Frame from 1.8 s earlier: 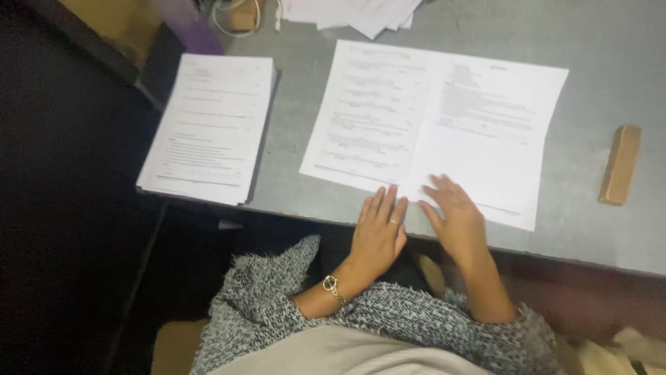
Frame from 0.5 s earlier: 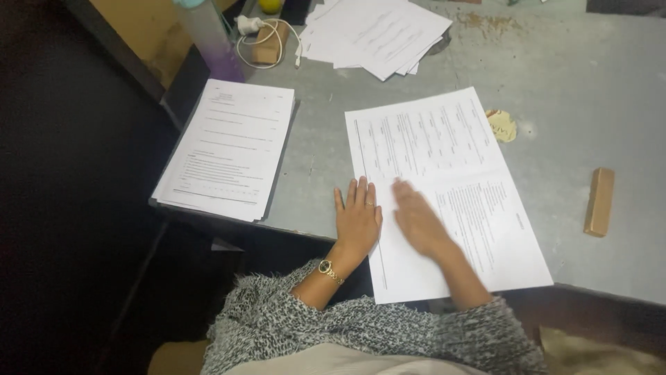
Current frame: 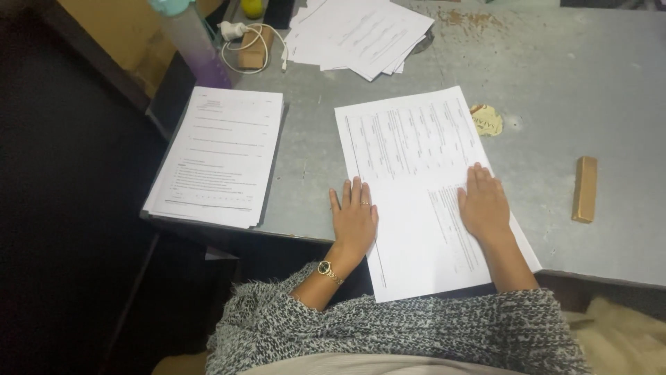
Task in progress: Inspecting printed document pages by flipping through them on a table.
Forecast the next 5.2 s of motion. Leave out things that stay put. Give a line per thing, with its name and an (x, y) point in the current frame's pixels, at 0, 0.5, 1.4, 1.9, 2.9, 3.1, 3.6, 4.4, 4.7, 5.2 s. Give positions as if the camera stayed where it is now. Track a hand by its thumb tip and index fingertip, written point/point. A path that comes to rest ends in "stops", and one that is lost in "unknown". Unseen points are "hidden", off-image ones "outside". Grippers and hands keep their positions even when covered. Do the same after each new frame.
large folded printed sheets: (429, 190) (430, 185) (407, 165) (387, 152) (386, 147) (386, 150) (380, 165) stops
long brown block: (585, 190) (585, 190) (585, 190) (585, 190) (585, 190) (585, 190) (582, 182) (451, 171) (463, 136) (454, 150)
left hand: (374, 206)/(365, 186) (375, 205)/(365, 185) (347, 170)/(346, 152) (406, 164)/(412, 149) (424, 170)/(427, 151) (433, 172)/(428, 151) (431, 194)/(426, 167) (436, 202)/(430, 172) stops
right hand: (458, 190)/(471, 170) (468, 186)/(477, 168) (466, 175)/(467, 165) (444, 162)/(448, 151) (448, 233)/(446, 219) (442, 274)/(441, 261) (572, 192)/(582, 177) (442, 175)/(439, 156) (455, 137)/(452, 120) (445, 156)/(440, 130)

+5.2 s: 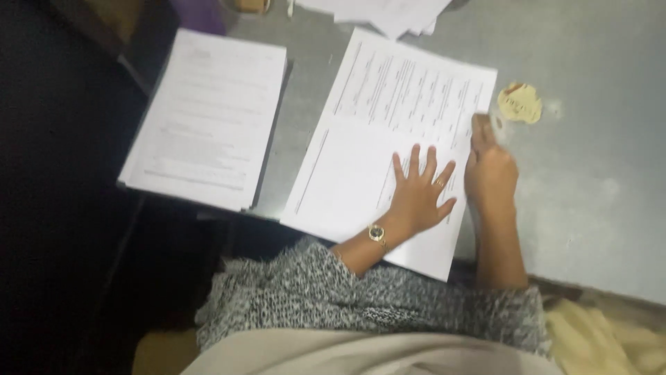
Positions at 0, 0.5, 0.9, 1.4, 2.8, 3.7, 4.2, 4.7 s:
large folded printed sheets: (395, 148) (392, 143) (393, 134) (390, 139) (434, 174) (458, 163) (464, 155) (465, 153)
long brown block: (484, 146) (509, 102) (483, 182) (474, 247) (621, 251) stops
left hand: (454, 201)/(451, 164) (456, 189)/(450, 153) (449, 175)/(448, 147) (451, 179)/(448, 147) (467, 255)/(468, 223) (461, 243)/(470, 237) (451, 258)/(467, 229) (465, 265)/(472, 235)
right hand: (472, 151)/(470, 118) (504, 106)/(500, 87) (473, 188)/(468, 167) (463, 254)/(456, 217) (557, 222)/(560, 212) (524, 214)/(530, 208) (549, 220)/(564, 207) (518, 226)/(518, 214)

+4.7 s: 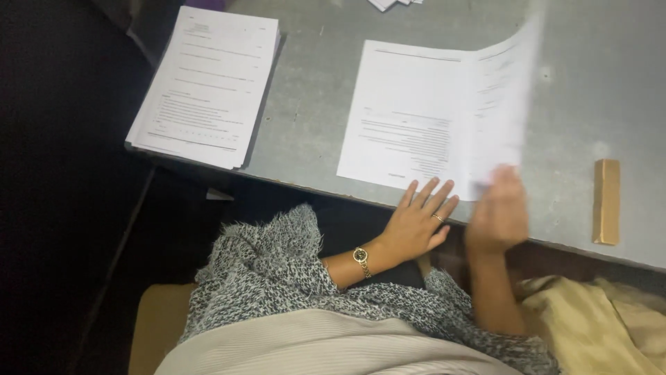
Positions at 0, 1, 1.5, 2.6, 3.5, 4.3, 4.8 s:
large folded printed sheets: (447, 115) (409, 118) (393, 120) (396, 118) (397, 120) (398, 117) (398, 124)
left hand: (451, 228)/(457, 198) (351, 207)/(348, 185) (359, 212)/(358, 185) (349, 213)/(348, 192) (343, 214)/(347, 193) (348, 212)/(346, 191) (344, 202)/(344, 198)
right hand: (496, 182)/(496, 170) (408, 193)/(401, 183) (419, 173)/(420, 163) (369, 192)/(357, 185) (368, 193)/(351, 187) (371, 196)/(354, 188) (397, 209)/(391, 194)

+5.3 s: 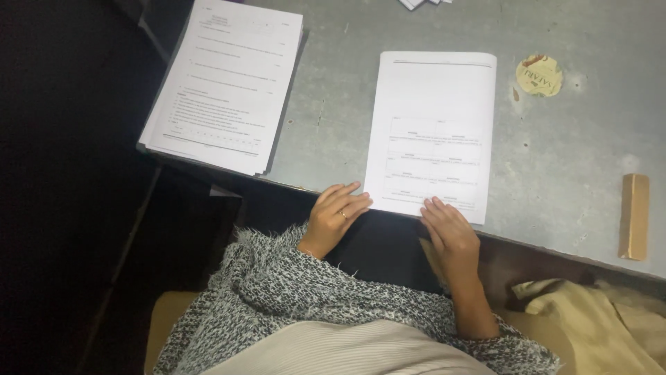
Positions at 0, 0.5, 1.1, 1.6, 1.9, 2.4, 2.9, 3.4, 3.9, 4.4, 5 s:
large folded printed sheets: (432, 133) (433, 140) (432, 139) (431, 140) (432, 139) (437, 123) stops
long brown block: (634, 217) (634, 217) (634, 217) (634, 217) (634, 217) (634, 217) (634, 217) (634, 217) (634, 217) (606, 201) (555, 189)
left hand: (368, 208)/(372, 203) (368, 211)/(373, 209) (366, 208)/(371, 207) (366, 206)/(370, 205) (364, 204)/(371, 203) (363, 186)/(370, 184) (364, 186)/(370, 185) (396, 186)/(394, 182) (438, 189)/(441, 160) stops
right hand: (421, 221)/(417, 209) (418, 223)/(419, 215) (417, 220)/(417, 215) (416, 220)/(415, 216) (415, 218)/(415, 214) (417, 200)/(418, 196) (416, 201)/(417, 196) (414, 202)/(416, 197) (533, 184)/(538, 178) (597, 186)/(597, 168) (428, 227)/(435, 201)

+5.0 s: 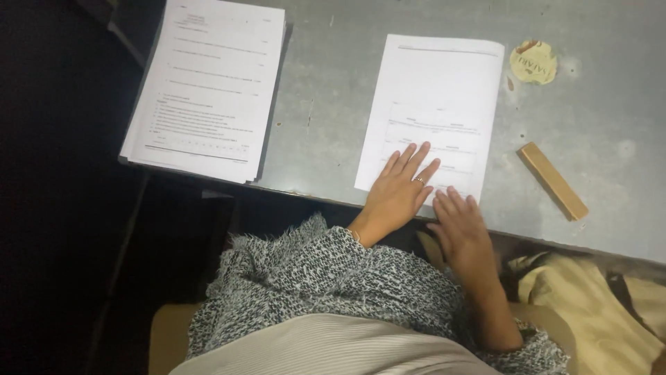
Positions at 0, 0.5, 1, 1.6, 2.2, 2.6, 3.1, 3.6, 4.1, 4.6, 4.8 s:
large folded printed sheets: (432, 117) (424, 133) (426, 134) (425, 135) (425, 137) (425, 136) (423, 135) (425, 136) (425, 136) (426, 135) (432, 120)
left hand: (432, 189)/(439, 161) (424, 204)/(432, 178) (425, 204)/(433, 177) (425, 225)/(431, 198) (414, 227)/(422, 213) (415, 226)/(423, 212) (414, 222)/(422, 209) (414, 223)/(422, 210) (414, 223)/(423, 213) (410, 216)/(418, 211) (396, 193)/(402, 187)
right hand: (427, 226)/(432, 200) (430, 225)/(424, 220) (430, 224)/(425, 220) (429, 228)/(428, 222) (431, 232)/(429, 224) (429, 229)/(429, 224) (427, 226)/(425, 223) (428, 224)/(427, 222) (428, 231)/(426, 226) (447, 219)/(443, 202) (430, 208)/(427, 189)

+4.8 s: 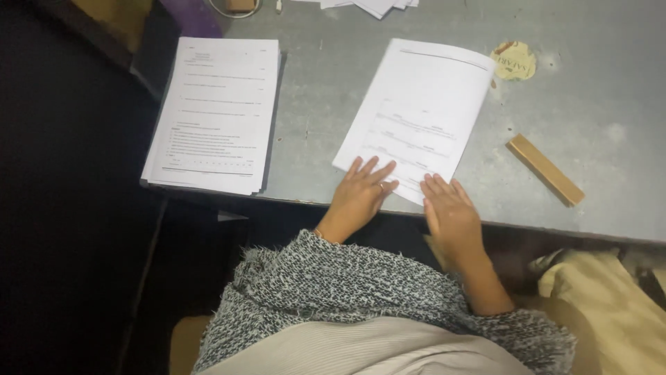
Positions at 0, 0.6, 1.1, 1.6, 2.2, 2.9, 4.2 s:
large folded printed sheets: (416, 120) (410, 108) (411, 107) (409, 105) (424, 124) (420, 130) (369, 112)
long brown block: (546, 170) (540, 164) (436, 197) (451, 165) (434, 207) (484, 160) (449, 134)
left hand: (391, 192)/(397, 186) (398, 180)/(379, 155) (400, 179)/(380, 155) (399, 178)/(382, 156) (392, 183)/(382, 157) (399, 196)/(382, 159) (405, 176)/(416, 158)
right hand: (423, 202)/(420, 185) (527, 171)/(543, 155) (440, 206)/(427, 184) (445, 160)/(439, 158) (449, 221)/(430, 202) (459, 146)/(465, 156) (442, 140)/(434, 125)

